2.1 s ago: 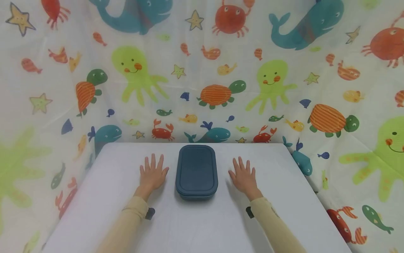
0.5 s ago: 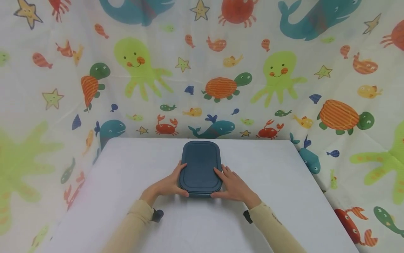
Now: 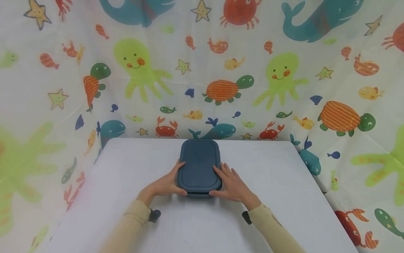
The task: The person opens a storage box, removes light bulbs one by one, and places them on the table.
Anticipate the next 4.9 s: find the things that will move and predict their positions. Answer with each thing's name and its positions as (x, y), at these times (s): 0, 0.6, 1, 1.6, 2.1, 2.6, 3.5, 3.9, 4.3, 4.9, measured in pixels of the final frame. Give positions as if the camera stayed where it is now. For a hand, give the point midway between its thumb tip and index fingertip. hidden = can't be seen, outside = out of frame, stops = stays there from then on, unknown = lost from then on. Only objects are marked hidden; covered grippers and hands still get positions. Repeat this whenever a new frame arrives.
dark blue box lid: (199, 165) (176, 158) (159, 160) (150, 167) (148, 173) (148, 183) stops
left hand: (182, 177) (158, 170) (140, 175) (131, 183) (129, 193) (143, 188) (177, 185) stops
right hand: (209, 181) (186, 173) (169, 174) (158, 180) (155, 187) (163, 186) (198, 174) (200, 165) (197, 157) (195, 157)

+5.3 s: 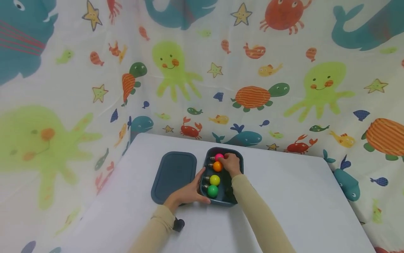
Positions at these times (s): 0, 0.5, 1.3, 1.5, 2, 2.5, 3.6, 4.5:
pink light bulb: (218, 157) (220, 157) (263, 151) (272, 155) (276, 161) (275, 169) (272, 167) (272, 167)
right hand: (219, 157) (220, 156) (263, 150) (273, 155) (278, 161) (277, 169) (274, 158) (222, 155)

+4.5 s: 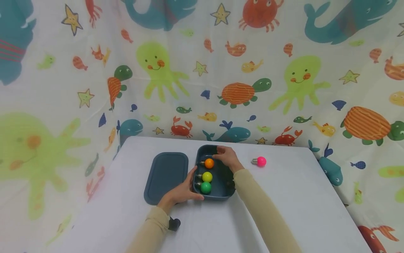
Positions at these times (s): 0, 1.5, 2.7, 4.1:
orange light bulb: (208, 163) (208, 157) (231, 143) (259, 161)
right hand: (212, 152) (207, 155) (233, 142) (262, 160)

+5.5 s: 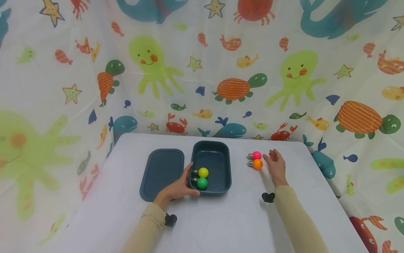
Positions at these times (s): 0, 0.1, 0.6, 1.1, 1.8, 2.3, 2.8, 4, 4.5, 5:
yellow light bulb: (203, 173) (203, 173) (203, 173) (203, 173) (203, 173) (203, 173) (203, 173) (202, 172) (203, 171) (211, 159)
right hand: (267, 152) (266, 148) (247, 139) (234, 138) (222, 143) (213, 148) (204, 156) (200, 172) (202, 170) (211, 157)

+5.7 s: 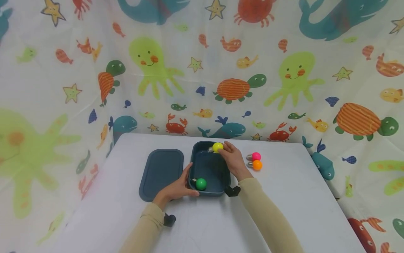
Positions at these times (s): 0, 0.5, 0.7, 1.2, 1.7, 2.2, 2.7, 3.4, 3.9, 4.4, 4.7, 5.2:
yellow light bulb: (217, 148) (226, 148) (231, 150) (246, 158) (254, 166) (257, 173) stops
right hand: (218, 145) (229, 146) (235, 148) (249, 156) (259, 165) (261, 171) (262, 171) (262, 152) (241, 144) (226, 142) (219, 145) (211, 150)

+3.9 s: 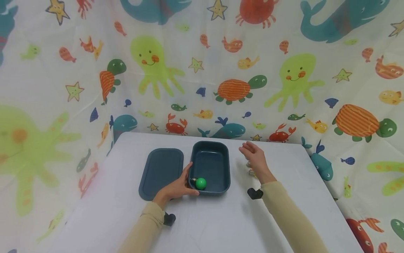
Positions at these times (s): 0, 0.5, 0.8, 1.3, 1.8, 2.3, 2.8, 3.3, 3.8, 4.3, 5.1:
right hand: (241, 144) (227, 142) (219, 145) (212, 150) (206, 156) (202, 169) (199, 177) (198, 180) (198, 182) (197, 185) (198, 180)

